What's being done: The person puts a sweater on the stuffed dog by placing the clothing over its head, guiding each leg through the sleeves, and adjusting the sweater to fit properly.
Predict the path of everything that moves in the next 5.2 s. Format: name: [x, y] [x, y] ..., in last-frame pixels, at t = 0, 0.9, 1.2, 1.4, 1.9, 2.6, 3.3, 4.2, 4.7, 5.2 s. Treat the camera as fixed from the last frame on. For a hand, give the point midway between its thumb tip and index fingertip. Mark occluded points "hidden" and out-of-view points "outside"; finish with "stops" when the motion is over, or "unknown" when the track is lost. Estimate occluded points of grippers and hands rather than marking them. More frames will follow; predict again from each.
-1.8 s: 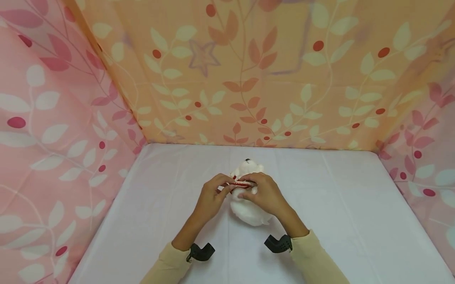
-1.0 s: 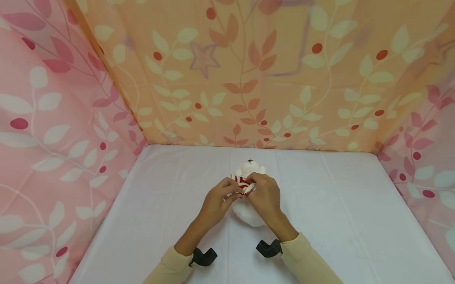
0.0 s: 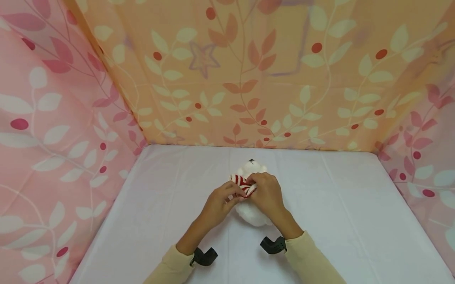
red and white striped sweater: [243, 187] [243, 189] [243, 190] [242, 191] [244, 191] [246, 192] [250, 189] [250, 187] [255, 185] [255, 182]
left hand: [244, 200] [230, 183] [232, 187] [232, 189] [233, 189] [236, 189] [233, 186] [238, 181] [246, 192] [253, 196]
right hand: [246, 187] [250, 190] [247, 190] [244, 192] [247, 185] [247, 189] [261, 188] [259, 177] [272, 181] [266, 191]

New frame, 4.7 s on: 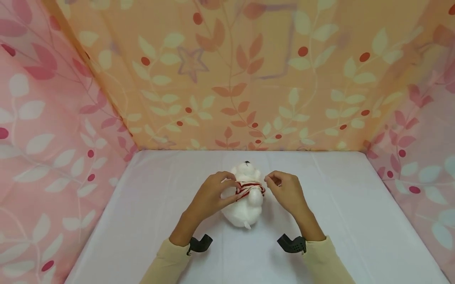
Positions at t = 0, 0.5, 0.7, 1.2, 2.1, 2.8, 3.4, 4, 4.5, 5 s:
left hand: [238, 195] [246, 199] [244, 197] [241, 195] [245, 197] [245, 196] [247, 187] [246, 186] [241, 183] [239, 184]
right hand: [264, 183] [258, 193] [254, 190] [254, 187] [254, 183] [265, 184] [250, 183] [246, 187] [248, 183] [255, 184]

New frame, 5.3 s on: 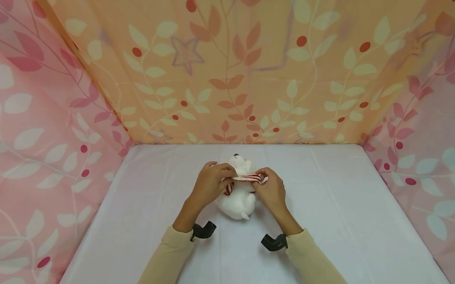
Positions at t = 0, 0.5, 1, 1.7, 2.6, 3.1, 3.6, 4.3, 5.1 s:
left hand: [234, 180] [245, 182] [249, 179] [243, 176] [237, 184] [243, 187] [241, 186] stops
right hand: [254, 178] [249, 179] [252, 178] [248, 178] [257, 177] [252, 180] [251, 185] [249, 186] [254, 181]

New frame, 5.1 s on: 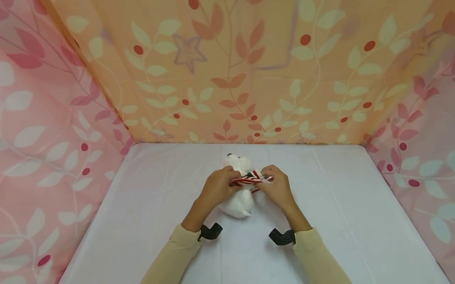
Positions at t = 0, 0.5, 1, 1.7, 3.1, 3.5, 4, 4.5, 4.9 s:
red and white striped sweater: [248, 180] [247, 182] [249, 185] [248, 186] [235, 182] [235, 181] [241, 182] stops
left hand: [240, 188] [241, 187] [243, 188] [245, 187] [219, 172] [218, 172] [238, 185] [240, 188] [242, 189]
right hand: [255, 181] [263, 173] [259, 183] [255, 186] [256, 188] [257, 186] [256, 185] [254, 186] [250, 188]

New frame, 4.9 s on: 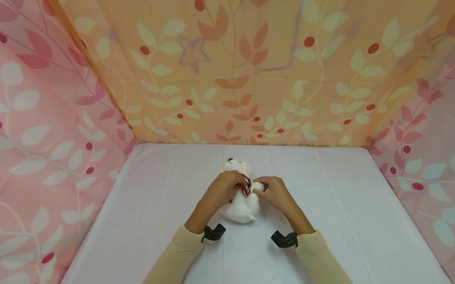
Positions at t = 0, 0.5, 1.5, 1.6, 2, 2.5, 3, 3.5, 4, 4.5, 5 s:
white stuffed dog: [240, 193] [241, 194] [244, 193] [245, 193] [245, 193] [246, 193] [245, 195] [249, 178] [254, 175] [252, 195] [253, 199]
red and white striped sweater: [245, 185] [246, 184] [245, 184] [246, 184] [245, 183] [244, 181] [244, 185] [249, 187] [254, 190] [252, 218] [233, 193]
left hand: [244, 190] [243, 190] [243, 188] [243, 188] [240, 181] [230, 180] [229, 186] [234, 175] [239, 175] [238, 195] [238, 195]
right hand: [252, 189] [256, 189] [257, 190] [257, 191] [264, 195] [258, 184] [256, 189] [264, 181] [271, 175] [267, 189] [269, 194]

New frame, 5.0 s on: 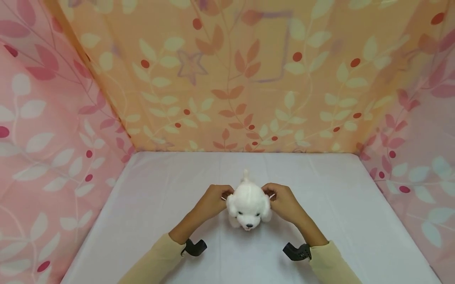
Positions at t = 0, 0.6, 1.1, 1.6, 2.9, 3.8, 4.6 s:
white stuffed dog: [248, 203] [246, 204] [242, 212] [240, 213] [244, 212] [245, 213] [244, 206]
red and white striped sweater: [229, 197] [243, 226] [228, 198] [239, 192] [246, 193] [247, 194] hidden
left hand: [234, 199] [232, 197] [233, 202] [229, 203] [225, 214] [235, 217] [235, 216]
right hand: [263, 198] [256, 186] [238, 203] [240, 207] [265, 213] [259, 225] [261, 219]

